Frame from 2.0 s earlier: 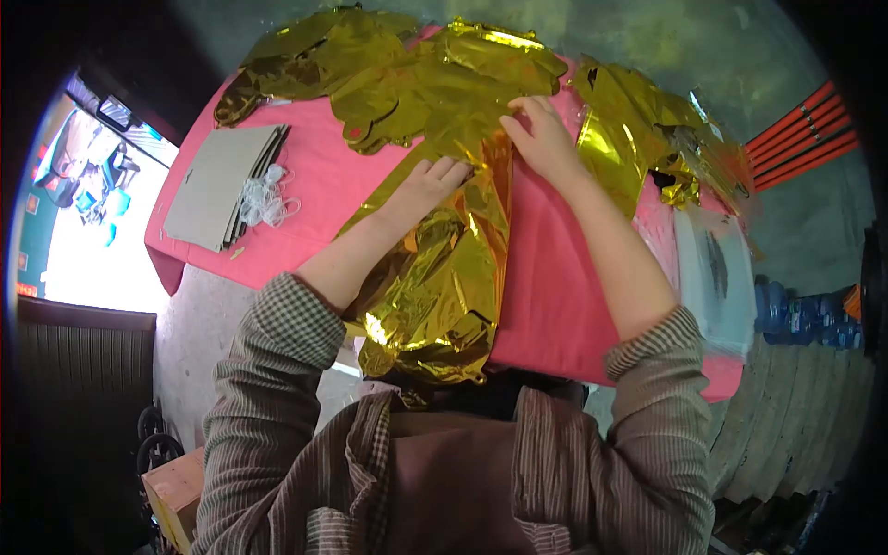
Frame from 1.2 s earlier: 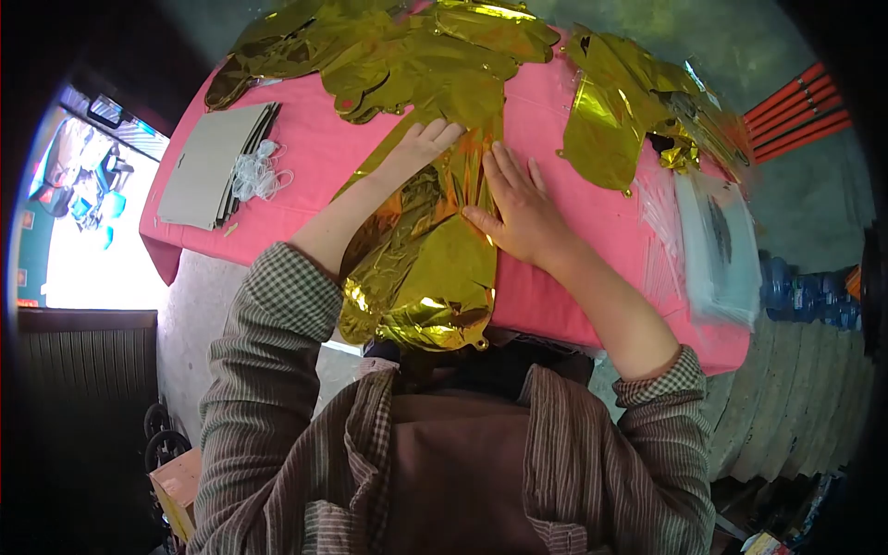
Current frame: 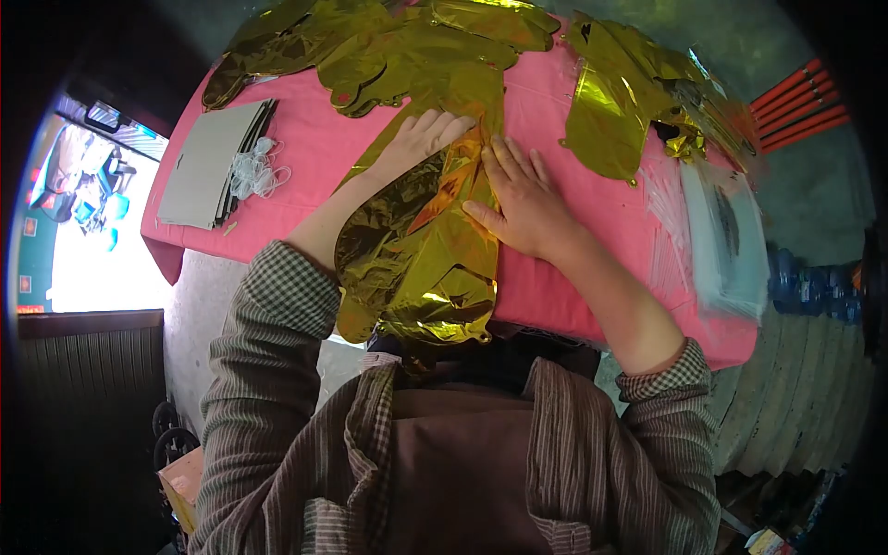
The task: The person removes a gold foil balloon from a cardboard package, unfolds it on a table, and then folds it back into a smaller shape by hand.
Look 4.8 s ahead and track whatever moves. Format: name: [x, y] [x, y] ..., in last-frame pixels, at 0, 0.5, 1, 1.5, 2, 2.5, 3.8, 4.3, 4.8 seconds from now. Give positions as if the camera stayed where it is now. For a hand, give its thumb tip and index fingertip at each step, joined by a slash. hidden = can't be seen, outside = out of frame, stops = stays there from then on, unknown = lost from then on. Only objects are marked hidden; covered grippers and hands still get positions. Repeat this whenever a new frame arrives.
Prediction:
gold foil balloon: [441, 180] [439, 181] [439, 179] [435, 174] [437, 169] [436, 163] stops
left hand: [443, 140]/[470, 116] [446, 141]/[471, 118] [450, 145]/[470, 119] [452, 194]/[460, 176] [469, 266]/[489, 242] stops
right hand: [468, 206]/[492, 149] [470, 211]/[491, 149] [465, 210]/[490, 149] [468, 211]/[489, 149] [477, 199]/[490, 146] [488, 154]/[493, 119] [502, 117]/[506, 100] [485, 104]/[489, 85] [486, 113]/[495, 97]

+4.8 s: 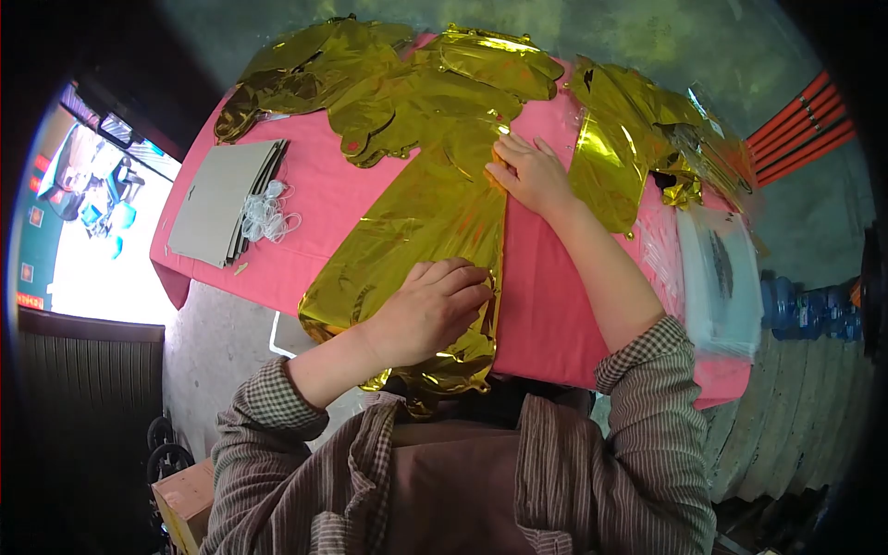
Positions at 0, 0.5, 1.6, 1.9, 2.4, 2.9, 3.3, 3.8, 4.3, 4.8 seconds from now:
gold foil balloon: [443, 216] [444, 223] [445, 222] [445, 221] [445, 215] [445, 215] [441, 219] [444, 228] [443, 229] [436, 240]
left hand: [471, 322]/[487, 294] [470, 340]/[487, 292] [479, 346]/[497, 305] [479, 348]/[500, 306] [478, 348]/[500, 307] [478, 348]/[500, 307] [477, 347]/[500, 305] [477, 348]/[499, 308] [470, 359]/[493, 311] [369, 329]/[361, 298]
right hand: [490, 167]/[499, 150] [489, 168]/[498, 148] [490, 168]/[500, 150] [491, 168]/[500, 151] [495, 166]/[500, 144] [508, 156]/[502, 135] [499, 187]/[501, 149] [475, 251]/[481, 199] stops

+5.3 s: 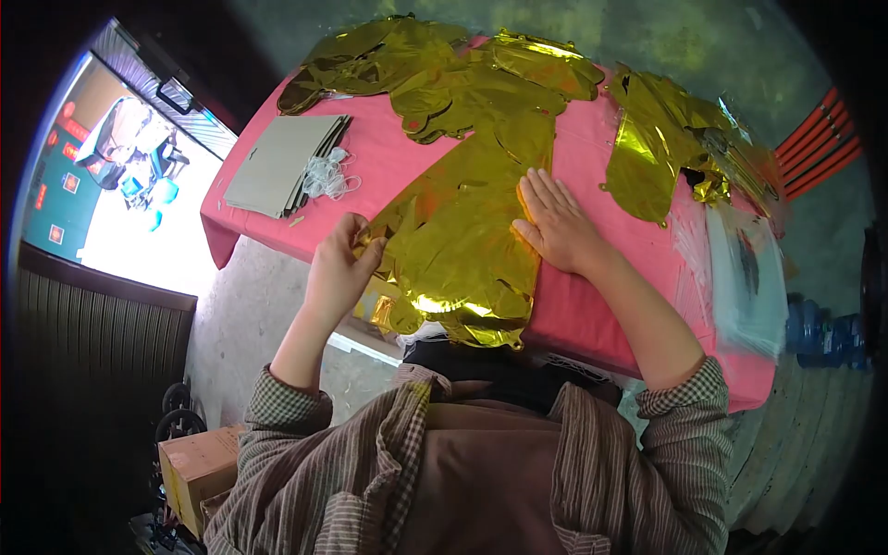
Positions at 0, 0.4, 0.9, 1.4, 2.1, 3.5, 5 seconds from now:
gold foil balloon: [486, 207] [483, 207] [499, 205] stops
left hand: [379, 246]/[367, 237] [377, 263]/[372, 238] [518, 318]/[524, 287] [445, 266]/[456, 230] [481, 249]/[483, 204] [483, 249]/[496, 209] [482, 247]/[496, 207]

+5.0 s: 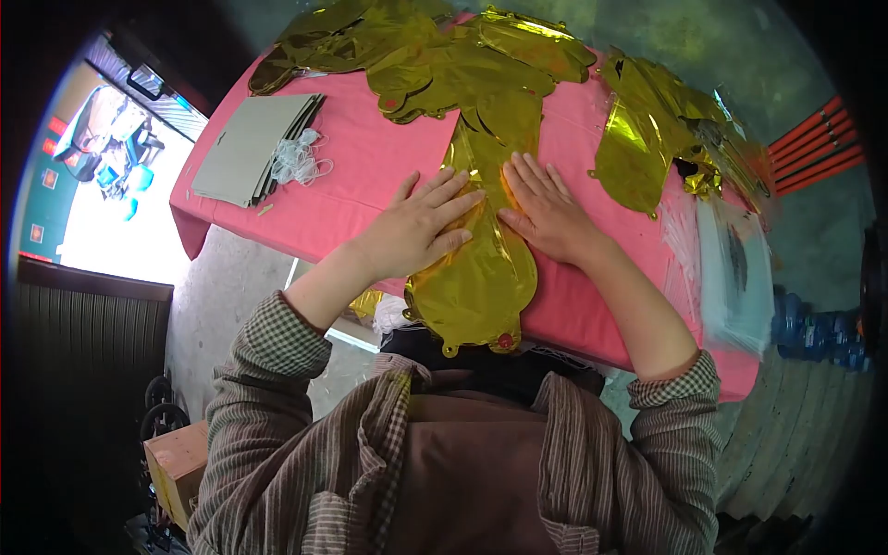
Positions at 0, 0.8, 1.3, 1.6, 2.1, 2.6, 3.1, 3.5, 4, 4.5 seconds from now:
gold foil balloon: [488, 190] [486, 195] [472, 193] stops
left hand: [462, 236]/[478, 193] [454, 323]/[463, 283] [354, 258]/[347, 230] [368, 286]/[343, 225] [435, 283]/[429, 266] [389, 273]/[391, 251] [464, 276]/[480, 245] [476, 289]/[500, 256] [481, 306]/[508, 275] [483, 306]/[511, 271]

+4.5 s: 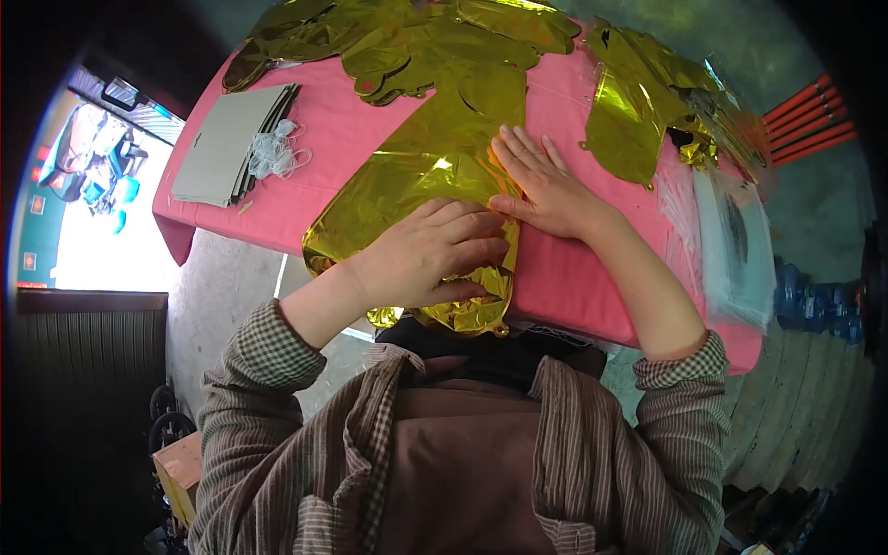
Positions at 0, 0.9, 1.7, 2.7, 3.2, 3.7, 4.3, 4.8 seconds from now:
left hand: [476, 290]/[503, 251] [478, 274]/[500, 242] [487, 263]/[508, 242] [490, 261]/[504, 244] [353, 218]/[335, 219] [321, 257]/[298, 237] [414, 225]/[417, 168] [342, 243]/[296, 197]

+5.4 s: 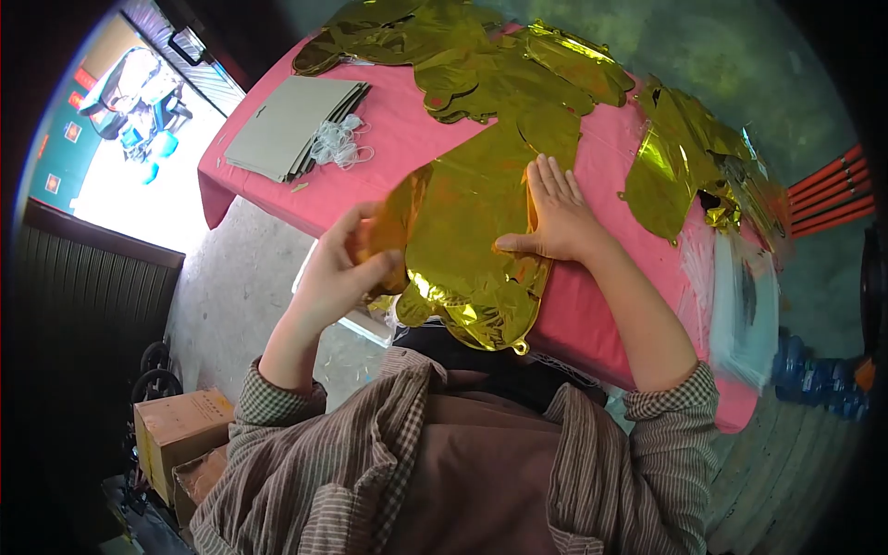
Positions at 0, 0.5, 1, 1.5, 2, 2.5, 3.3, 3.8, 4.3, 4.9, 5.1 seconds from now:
gold foil balloon: [497, 191] [513, 192] [514, 193] [514, 191] [516, 189] [513, 188] [508, 196] stops
left hand: [394, 252]/[390, 213] [497, 304]/[525, 287] [461, 254]/[481, 226] [471, 271]/[494, 232] [472, 272]/[491, 234] [474, 274]/[490, 234] [419, 286]/[416, 284] [426, 297]/[414, 302] [418, 358]/[417, 354] [421, 357]/[440, 316] [393, 322]/[400, 300]

